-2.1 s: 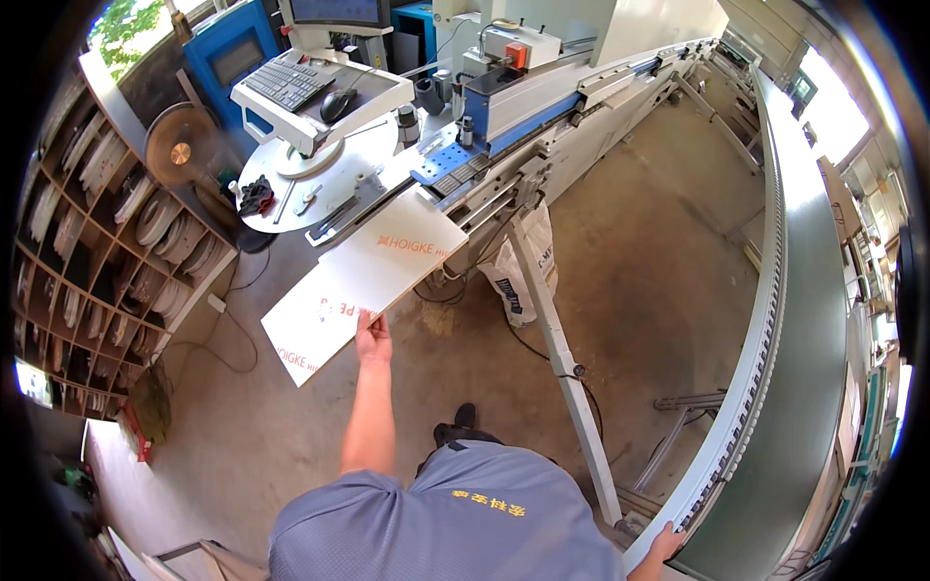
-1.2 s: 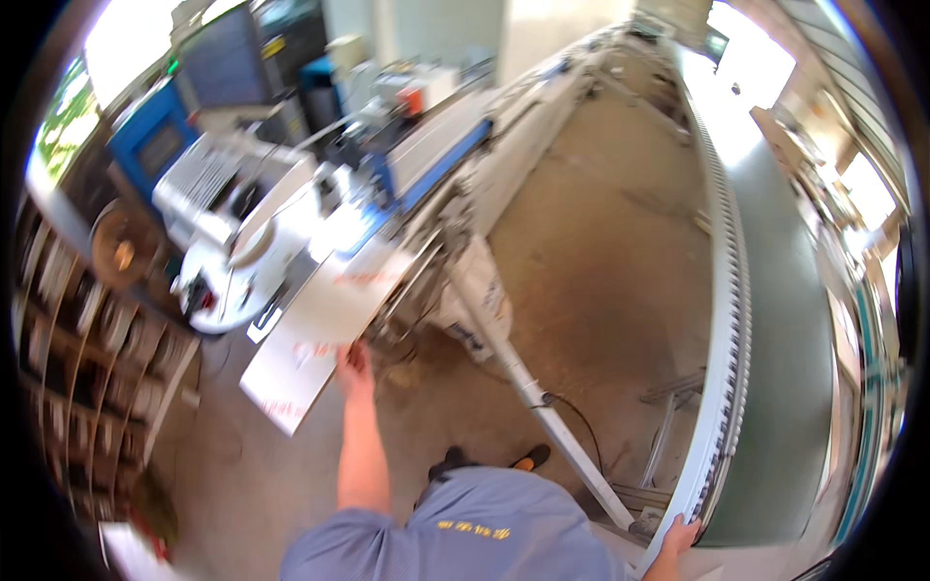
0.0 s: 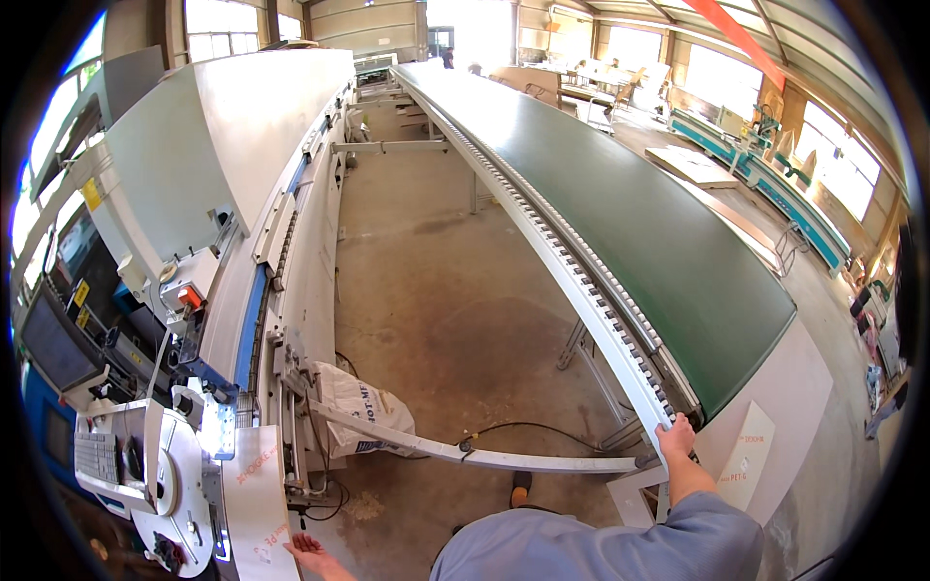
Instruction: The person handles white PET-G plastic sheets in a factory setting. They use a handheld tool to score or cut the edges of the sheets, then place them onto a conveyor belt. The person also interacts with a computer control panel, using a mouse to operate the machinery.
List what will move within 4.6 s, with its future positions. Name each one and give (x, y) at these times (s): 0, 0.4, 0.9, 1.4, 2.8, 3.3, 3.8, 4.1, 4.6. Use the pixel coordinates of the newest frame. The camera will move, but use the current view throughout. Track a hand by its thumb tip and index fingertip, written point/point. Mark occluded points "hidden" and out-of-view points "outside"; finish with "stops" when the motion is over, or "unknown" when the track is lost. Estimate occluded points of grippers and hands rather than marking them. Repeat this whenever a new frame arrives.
white panel with orange lettering: (259, 505) (260, 519) stops

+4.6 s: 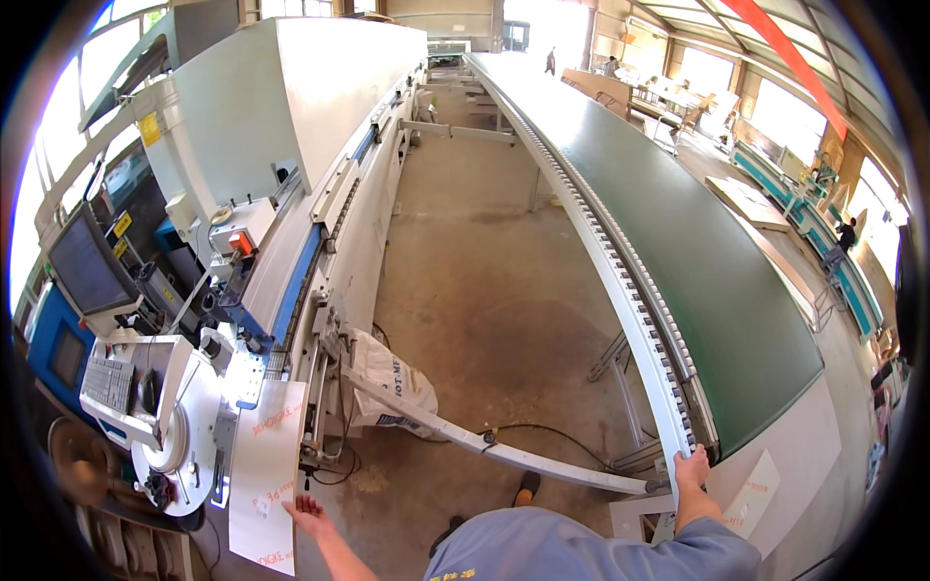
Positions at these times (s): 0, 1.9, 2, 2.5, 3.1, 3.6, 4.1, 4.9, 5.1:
white panel with orange lettering: (267, 474) (294, 396) (298, 387) (308, 344) hidden hidden hidden hidden hidden
white PET-G panel with orange lettering: (753, 495) (753, 495) (753, 495) (753, 495) (772, 498) (768, 497) (770, 496) (837, 435) (828, 417)
left hand: (280, 502)/(297, 498) (304, 402)/(321, 395) (307, 397)/(323, 390) (330, 363)/(338, 371) (451, 487)/(451, 491) (480, 509)/(478, 510) (487, 499)/(486, 500) (599, 426)/(600, 429) (619, 398)/(639, 396)
right hand: (680, 454)/(697, 451) (696, 459)/(714, 447) (697, 461)/(716, 450) (725, 514)/(730, 518) (725, 539)/(714, 545) (705, 548)/(696, 553) (704, 547)/(696, 552) (773, 528)/(779, 509) (750, 509)/(752, 481)

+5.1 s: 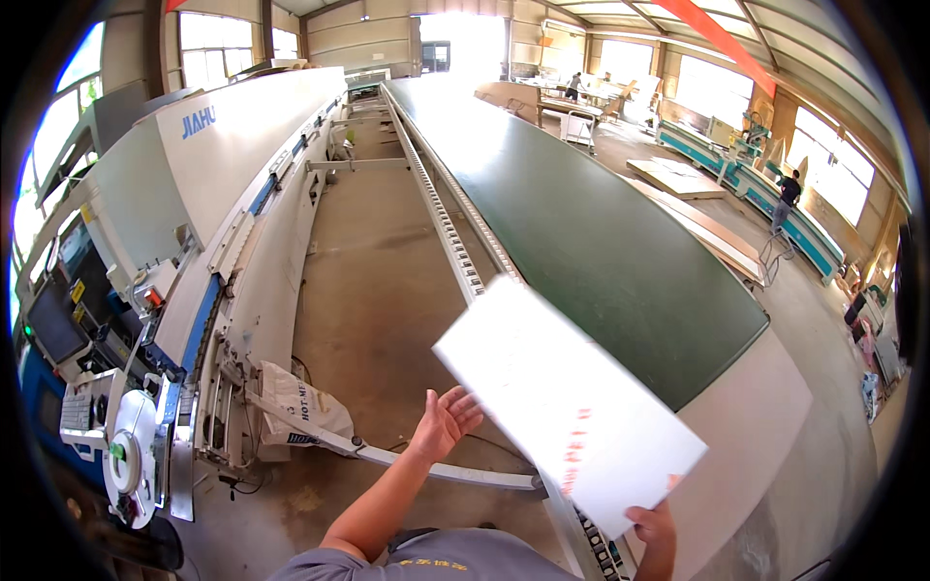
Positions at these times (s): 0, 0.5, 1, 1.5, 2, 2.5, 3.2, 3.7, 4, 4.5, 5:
white PET-G panel with orange lettering: (570, 407) (313, 468) (200, 486) (203, 513) (192, 502) (191, 496) (176, 478) (175, 472) stops
dark utility knife: (163, 485) (163, 485) (163, 485) (163, 485) (163, 485) (169, 457) (230, 424) (210, 434) (209, 434) (205, 431) (218, 441)
left hand: (432, 391)/(466, 389) (247, 482)/(260, 464) (186, 530)/(194, 512) (213, 580)/(222, 572) (208, 538)/(218, 546) (173, 468)/(180, 474) (206, 468)/(188, 452) (210, 472)/(198, 453) stops
right hand: (631, 508)/(636, 473) (406, 414)/(373, 418) (227, 456)/(223, 459) (235, 475)/(241, 471) (218, 455)/(227, 459) (219, 458)/(227, 454) (218, 410)/(222, 407) (214, 434)/(209, 439) (212, 433)/(208, 438) (211, 428)/(204, 435) (224, 437)/(219, 448)

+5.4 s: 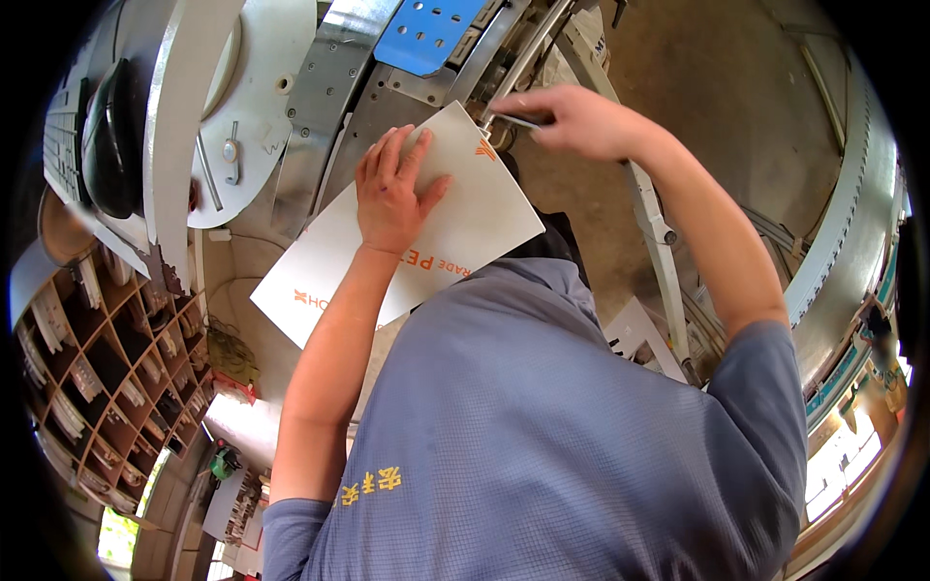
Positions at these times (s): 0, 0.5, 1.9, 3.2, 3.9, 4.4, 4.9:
white PET-G panel with orange lettering: (401, 224) (411, 219) (353, 158) hidden hidden hidden hidden
dark utility knife: (519, 121) (524, 179) (564, 129) (494, 178) (296, 150) (320, 115) (306, 149)
left hand: (445, 175)/(428, 132) (447, 174)/(429, 131) (417, 270)/(356, 247) (475, 200)/(485, 175) (320, 144)/(302, 125) (341, 123)/(319, 107) (372, 179)/(350, 160)
right hand: (547, 135)/(498, 110) (550, 187)/(520, 179) (566, 136)/(533, 84) (505, 121)/(493, 99) (555, 255)/(558, 250) (566, 312)/(564, 319) (678, 369)/(695, 378)

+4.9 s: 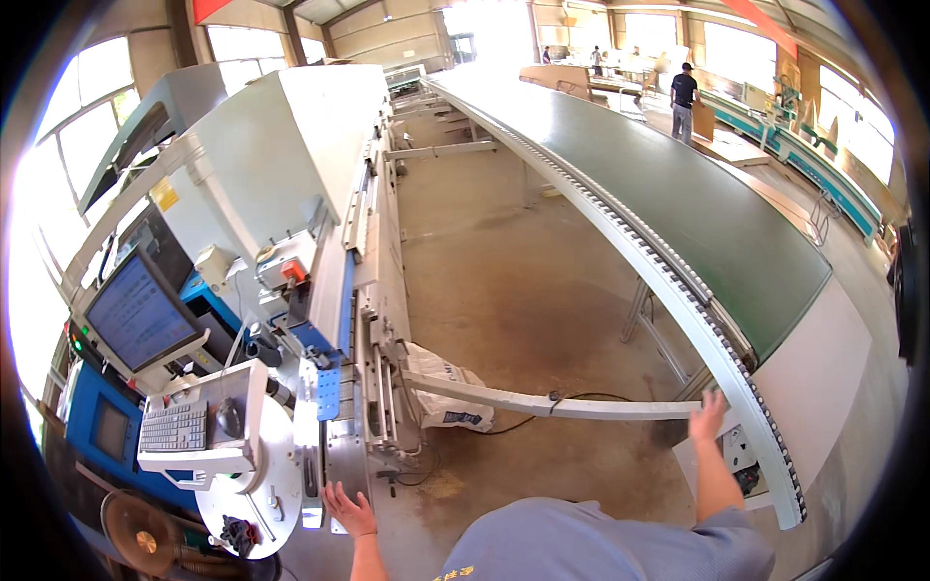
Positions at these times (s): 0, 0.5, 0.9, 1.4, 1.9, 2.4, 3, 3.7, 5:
left hand: (359, 498)/(338, 485) (371, 496)/(343, 477) (372, 491)/(347, 468) stops
right hand: (693, 413)/(708, 393) (743, 423)/(762, 410) stops

